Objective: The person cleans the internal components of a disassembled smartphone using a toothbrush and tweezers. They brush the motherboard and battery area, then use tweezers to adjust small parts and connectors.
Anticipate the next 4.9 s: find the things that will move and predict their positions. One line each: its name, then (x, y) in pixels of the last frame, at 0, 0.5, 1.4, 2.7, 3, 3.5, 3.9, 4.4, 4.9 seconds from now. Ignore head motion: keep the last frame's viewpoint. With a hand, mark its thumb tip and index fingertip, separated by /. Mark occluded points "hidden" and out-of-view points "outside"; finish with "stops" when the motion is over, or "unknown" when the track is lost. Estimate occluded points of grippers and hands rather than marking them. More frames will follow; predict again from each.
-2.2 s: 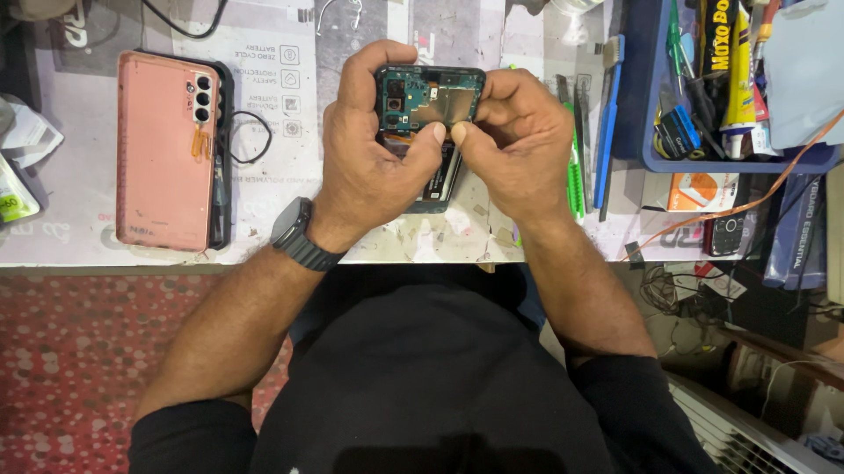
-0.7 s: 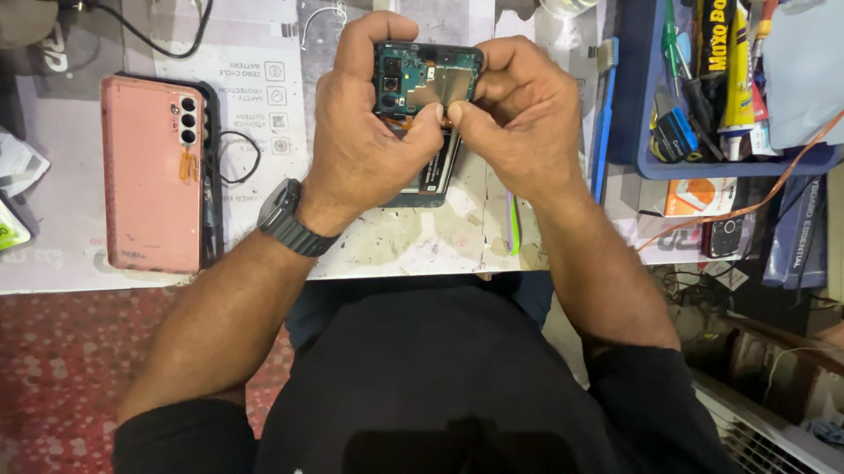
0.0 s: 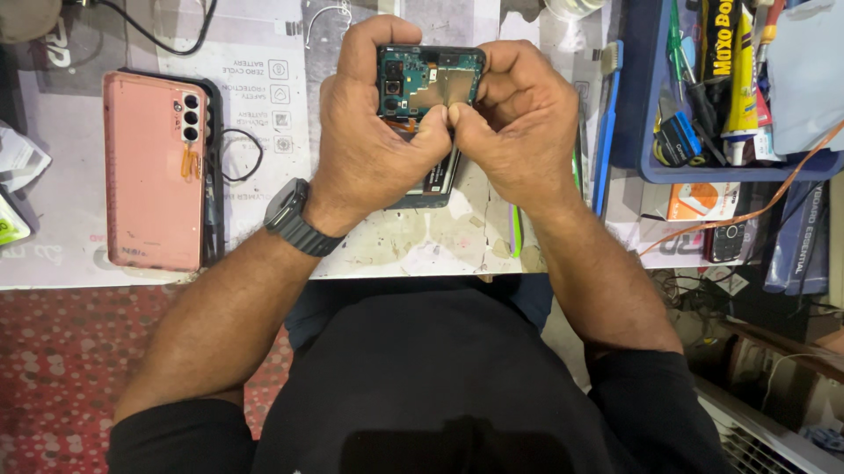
opened smartphone with exposed motherboard: (427, 124) (427, 124) (423, 120) (426, 125) (429, 124) (428, 122) (446, 108) (452, 115) (453, 113)
left hand: (446, 110)/(408, 44) (445, 109)/(410, 45) (431, 109)/(403, 30) (426, 110)/(408, 30) (428, 119)/(406, 24) (430, 116)/(410, 22) (426, 115)/(427, 22) (426, 119)/(437, 47) (432, 109)/(434, 44)
right hand: (456, 104)/(465, 65) (457, 104)/(465, 66) (461, 106)/(461, 62) (464, 107)/(463, 74) (465, 107)/(465, 71) (449, 101)/(460, 67) (474, 88)/(485, 52) (469, 93)/(485, 42) (458, 101)/(484, 38)

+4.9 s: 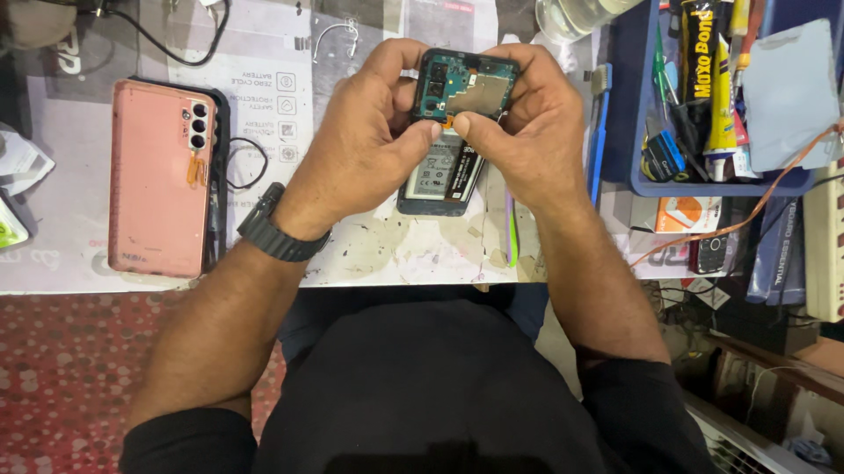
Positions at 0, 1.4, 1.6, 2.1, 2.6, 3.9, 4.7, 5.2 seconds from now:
left hand: (433, 124)/(437, 63) (437, 121)/(430, 64) (438, 121)/(432, 63) (433, 112)/(430, 66) (437, 116)/(420, 85) (437, 119)/(421, 86) (430, 112)/(418, 75) (432, 110)/(416, 70)
right hand: (458, 117)/(483, 59) (457, 114)/(478, 64) (455, 113)/(478, 64) (454, 111)/(477, 66) (453, 119)/(470, 77) (459, 123)/(471, 89) (453, 123)/(466, 78) (464, 118)/(464, 93)

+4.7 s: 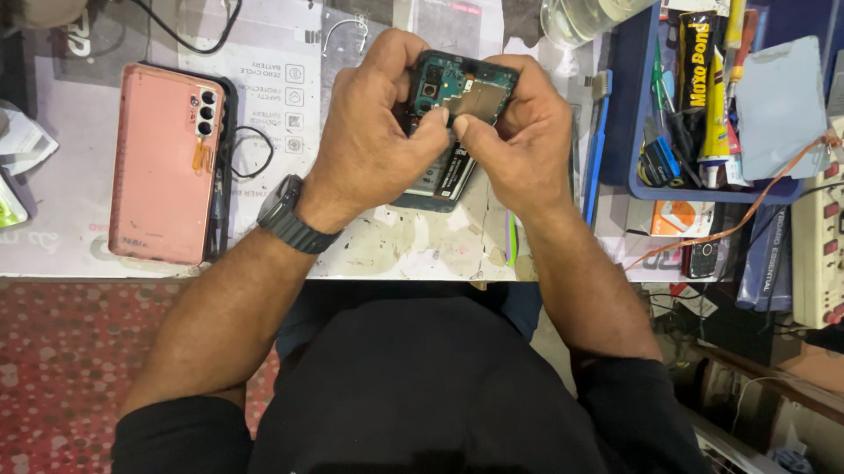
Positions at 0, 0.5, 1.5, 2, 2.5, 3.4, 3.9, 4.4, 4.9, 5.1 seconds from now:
opened smartphone with exposed motherboard: (450, 129) (448, 125) (434, 129) (432, 131) (434, 133) (449, 126) (451, 127) (488, 124) (499, 128) (498, 127)
left hand: (439, 109)/(429, 72) (441, 108)/(428, 66) (449, 114)/(427, 68) (448, 114)/(425, 63) (445, 113)/(429, 61) (441, 104)/(429, 41) (449, 103)/(433, 37) (463, 141)/(481, 105) (485, 168)/(478, 120) (486, 166)/(478, 120)
right hand: (461, 121)/(475, 77) (472, 117)/(473, 91) (464, 122)/(461, 98) (465, 117)/(460, 99) (463, 117)/(461, 97) (476, 108)/(473, 80) (474, 105)/(476, 77) (515, 64)/(496, 34) (509, 64)/(477, 20) (509, 65)/(476, 21)

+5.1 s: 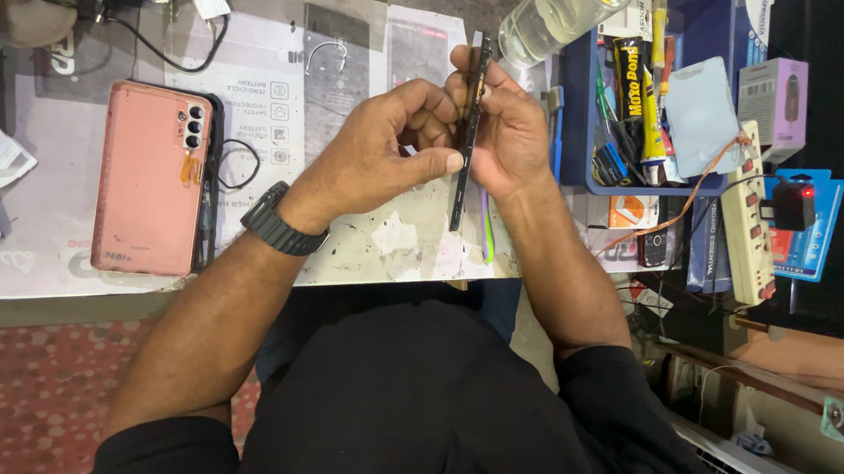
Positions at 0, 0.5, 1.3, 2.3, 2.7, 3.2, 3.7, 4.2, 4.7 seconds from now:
opened smartphone with exposed motherboard: (471, 129) (468, 127) (454, 117) (445, 102) (447, 102) (448, 102) (448, 94) (448, 92) (443, 107)
left hand: (462, 162)/(452, 124) (456, 149)/(453, 121) (443, 140)/(446, 118) (438, 126)/(446, 68) (439, 127)/(447, 79) (434, 128)/(444, 76) (430, 121)/(446, 71) (430, 121)/(443, 69) (430, 136)/(442, 93)
right hand: (476, 76)/(446, 39) (482, 78)/(458, 38) (480, 71)/(471, 45) (478, 79)/(477, 46) (481, 78)/(479, 48) (481, 78)/(480, 46) (471, 86)/(473, 60) (469, 94)/(473, 62) (461, 101)/(466, 67)

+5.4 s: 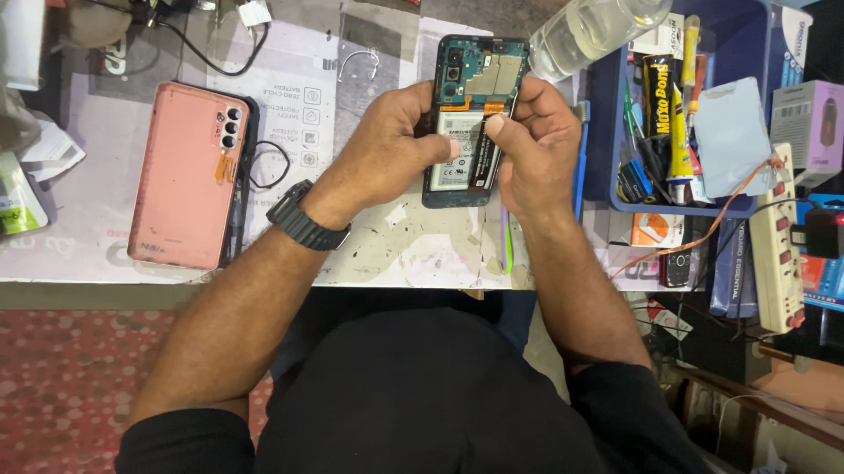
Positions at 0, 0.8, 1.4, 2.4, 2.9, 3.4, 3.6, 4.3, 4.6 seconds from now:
opened smartphone with exposed motherboard: (472, 121) (471, 122) (471, 123) (471, 123) (472, 122) (452, 126) (444, 134) stops
left hand: (459, 145)/(469, 116) (456, 146)/(462, 124) (457, 145)/(463, 124) (459, 146)/(466, 122) (461, 145)/(472, 119) (461, 144)/(485, 118) (450, 136)/(477, 116) (438, 163)/(468, 137) (433, 175)/(474, 134)
right hand: (493, 120)/(499, 87) (493, 124)/(500, 90) (492, 124)/(499, 89) (493, 125)/(498, 91) (494, 123)/(500, 90) (481, 119)/(492, 103) (569, 103)/(573, 103) (557, 201)/(563, 211) (551, 191)/(561, 204)

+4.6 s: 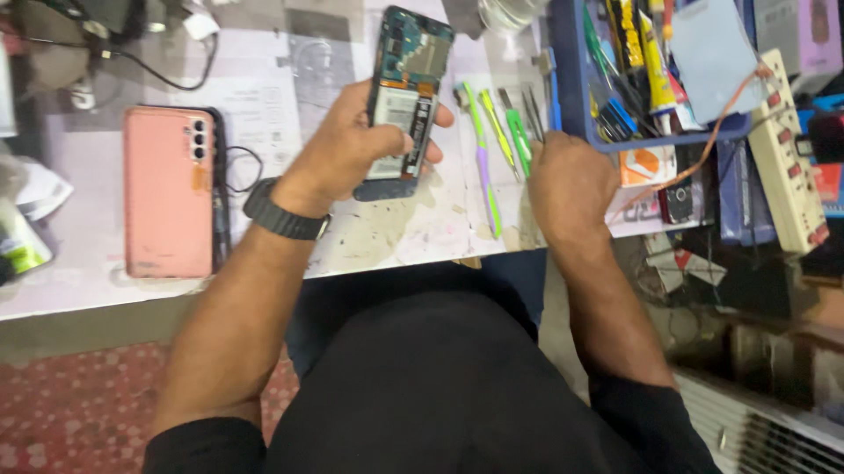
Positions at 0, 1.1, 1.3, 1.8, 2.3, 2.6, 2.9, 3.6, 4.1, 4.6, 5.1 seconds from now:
opened smartphone with exposed motherboard: (404, 104) (401, 97) (408, 100) (415, 106) (416, 109) (416, 110) (416, 109) (419, 92) (421, 100) (421, 106) (422, 108)
metal tweezers: (542, 136) (532, 97) (498, 129) (495, 126) (493, 125) (492, 124) (497, 127) (525, 100) (530, 124) (504, 123) (500, 124)
left hand: (401, 141)/(436, 93) (396, 136)/(438, 88) (401, 144)/(443, 98) (406, 152)/(450, 103) (405, 155)/(448, 101) (407, 155)/(450, 100) (408, 154)/(450, 101) (425, 129)/(458, 99) (423, 145)/(461, 95) (417, 151)/(456, 102) (418, 153)/(455, 113)
right hand: (536, 142)/(549, 154) (557, 135)/(513, 74) (474, 147)/(477, 110) (461, 123)/(487, 105) (455, 121)/(483, 101) (457, 121)/(484, 100) (457, 119)/(487, 99) (505, 104)/(534, 83) (487, 118)/(517, 98) (467, 121)/(498, 103) (463, 122)/(492, 103)

